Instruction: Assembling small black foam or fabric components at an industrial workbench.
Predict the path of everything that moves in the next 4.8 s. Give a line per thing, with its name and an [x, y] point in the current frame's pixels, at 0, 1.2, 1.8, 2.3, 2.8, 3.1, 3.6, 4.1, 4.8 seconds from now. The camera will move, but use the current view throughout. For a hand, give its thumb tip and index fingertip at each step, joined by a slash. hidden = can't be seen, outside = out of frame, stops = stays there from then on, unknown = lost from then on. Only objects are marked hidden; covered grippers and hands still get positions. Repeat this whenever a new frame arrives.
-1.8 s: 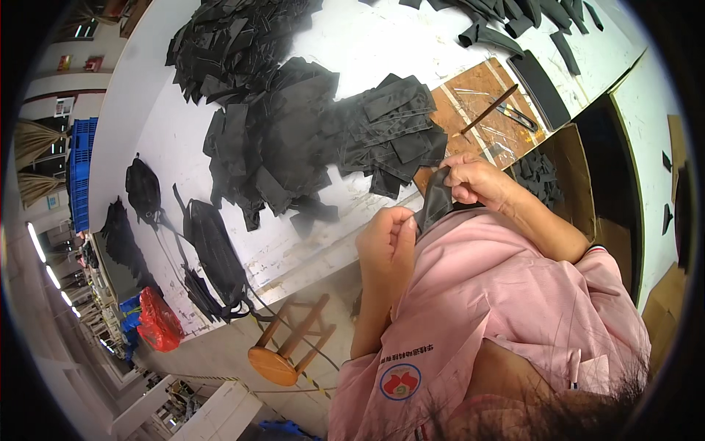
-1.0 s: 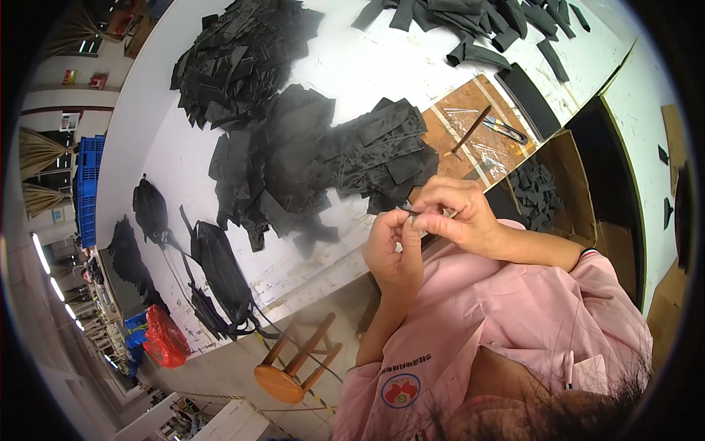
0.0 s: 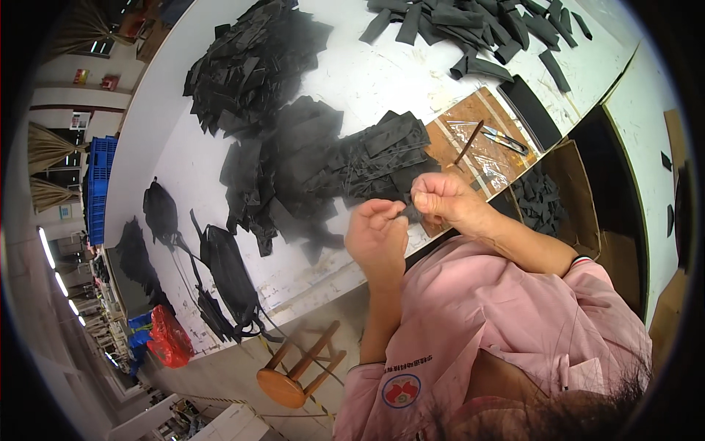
black fabric sleeve: [411, 212] [458, 140] [451, 154] [448, 157] [447, 150] [467, 146] [448, 151] [469, 20] hidden
left hand: [395, 220]/[382, 207] [435, 124]/[451, 110] [434, 144]/[433, 130] [449, 153]/[436, 124] [436, 152]/[435, 140] [476, 145]/[477, 141] [425, 145]/[433, 137] [355, 135]/[353, 130] [378, 154]/[374, 154]
right hand: [413, 201]/[421, 211] [470, 118]/[473, 139] [454, 135]/[458, 150] [451, 139]/[455, 151] [460, 164]/[477, 152] [464, 164]/[472, 157] [458, 164]/[476, 154] [475, 53]/[474, 85] [420, 180]/[415, 186]

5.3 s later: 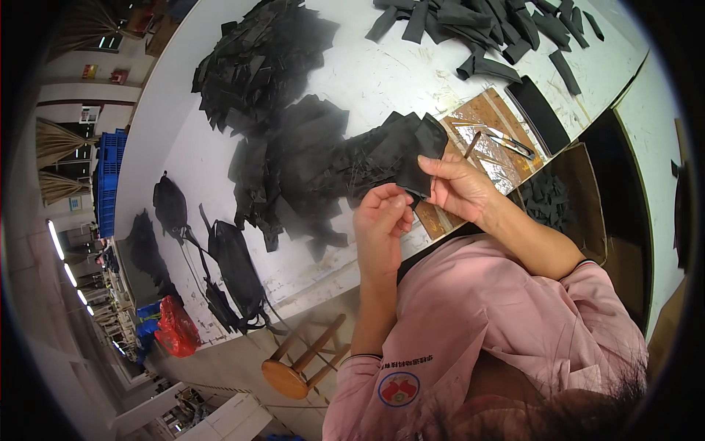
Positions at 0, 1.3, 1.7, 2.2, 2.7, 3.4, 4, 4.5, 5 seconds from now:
black fabric sleeve: [420, 165] [405, 204] [402, 198] [413, 219] [426, 208] [454, 138] [441, 147] [461, 148] [458, 143]
left hand: [392, 197]/[398, 187] [396, 205]/[391, 204] [400, 208]/[388, 196] [405, 228]/[400, 201] [418, 206]/[413, 196] [436, 138]/[447, 117] [423, 148]/[423, 143] [479, 149]/[467, 138] [469, 141]/[459, 137]
right hand: [423, 158]/[413, 159] [409, 203]/[412, 196] [411, 195]/[410, 190] [415, 204]/[419, 214] [438, 203]/[445, 199] [471, 122]/[476, 141] [464, 159]/[469, 130] [468, 160]/[480, 153] [466, 162]/[472, 155]

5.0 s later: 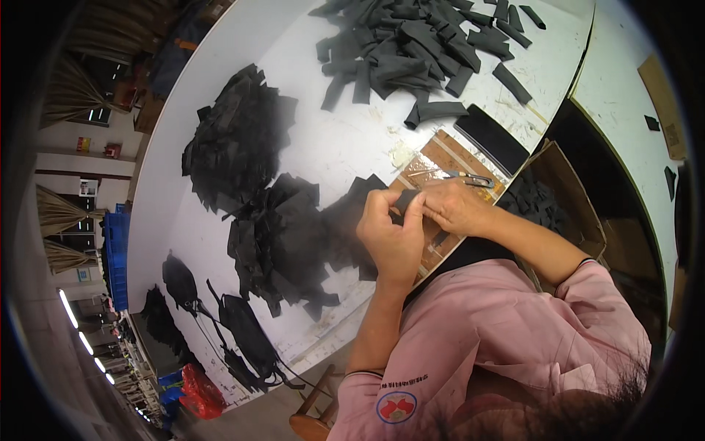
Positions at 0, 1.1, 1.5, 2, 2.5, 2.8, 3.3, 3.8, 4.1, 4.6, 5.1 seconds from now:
black fabric sleeve: [405, 202] [404, 214] [403, 217] hidden hidden hidden hidden hidden hidden hidden hidden
black fabric sleeve: hidden hidden hidden [395, 227] [393, 227] [390, 232] [391, 239] [383, 238] [403, 289] [409, 252] [406, 212]
left hand: [413, 199]/[402, 198] [393, 212]/[386, 212] [396, 213]/[388, 211] [410, 231]/[392, 231] [408, 239]/[399, 240] [386, 247]/[383, 249] [380, 254]/[373, 250] [372, 251]/[360, 241] [393, 298]/[397, 257] [393, 248]/[388, 236] [392, 209]/[388, 190]
right hand: [418, 215]/[423, 207] [416, 216]/[428, 206] [418, 217]/[432, 208] [426, 185]/[433, 198] [425, 237]/[437, 240] [414, 248]/[418, 244] [399, 246]/[400, 240] [391, 246]/[393, 253] [400, 258]/[403, 264] [410, 229]/[416, 225] [411, 197]/[419, 209]

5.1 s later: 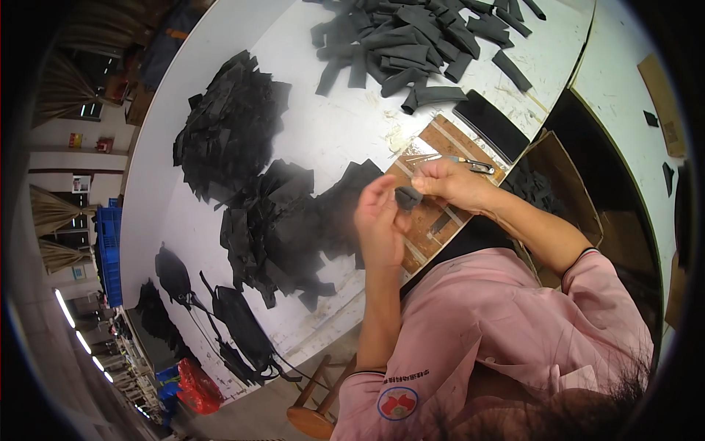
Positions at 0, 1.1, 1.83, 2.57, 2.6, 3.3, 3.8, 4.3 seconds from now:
black fabric sleeve: [407, 197] [402, 196] [393, 200] [389, 50] [393, 36] hidden hidden hidden
black fabric sleeve: hidden hidden hidden hidden hidden [396, 226] [400, 234] [399, 243]
left hand: [392, 194]/[388, 175] [396, 207]/[381, 189] [361, 212]/[367, 198] [352, 178]/[340, 172] [355, 176]/[339, 168] [374, 230]/[372, 226] [382, 243]/[388, 243] [392, 243]/[389, 239]
right hand: [411, 182]/[419, 195] [422, 207]/[434, 196] [417, 200]/[421, 182] [402, 136]/[417, 154] [406, 109]/[416, 128] [394, 240]/[395, 219] [413, 236]/[411, 227] [405, 258]/[411, 236]

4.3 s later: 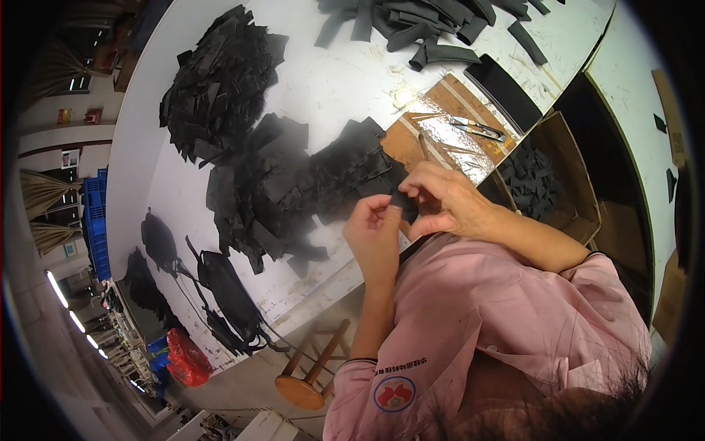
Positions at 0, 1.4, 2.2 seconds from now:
black fabric sleeve: [403, 205] [419, 246] [411, 149]
left hand: [395, 204]/[392, 200] [420, 241]/[414, 201] [384, 144]/[395, 118]
right hand: [410, 222]/[417, 198] [419, 195]/[418, 208] [422, 120]/[435, 143]

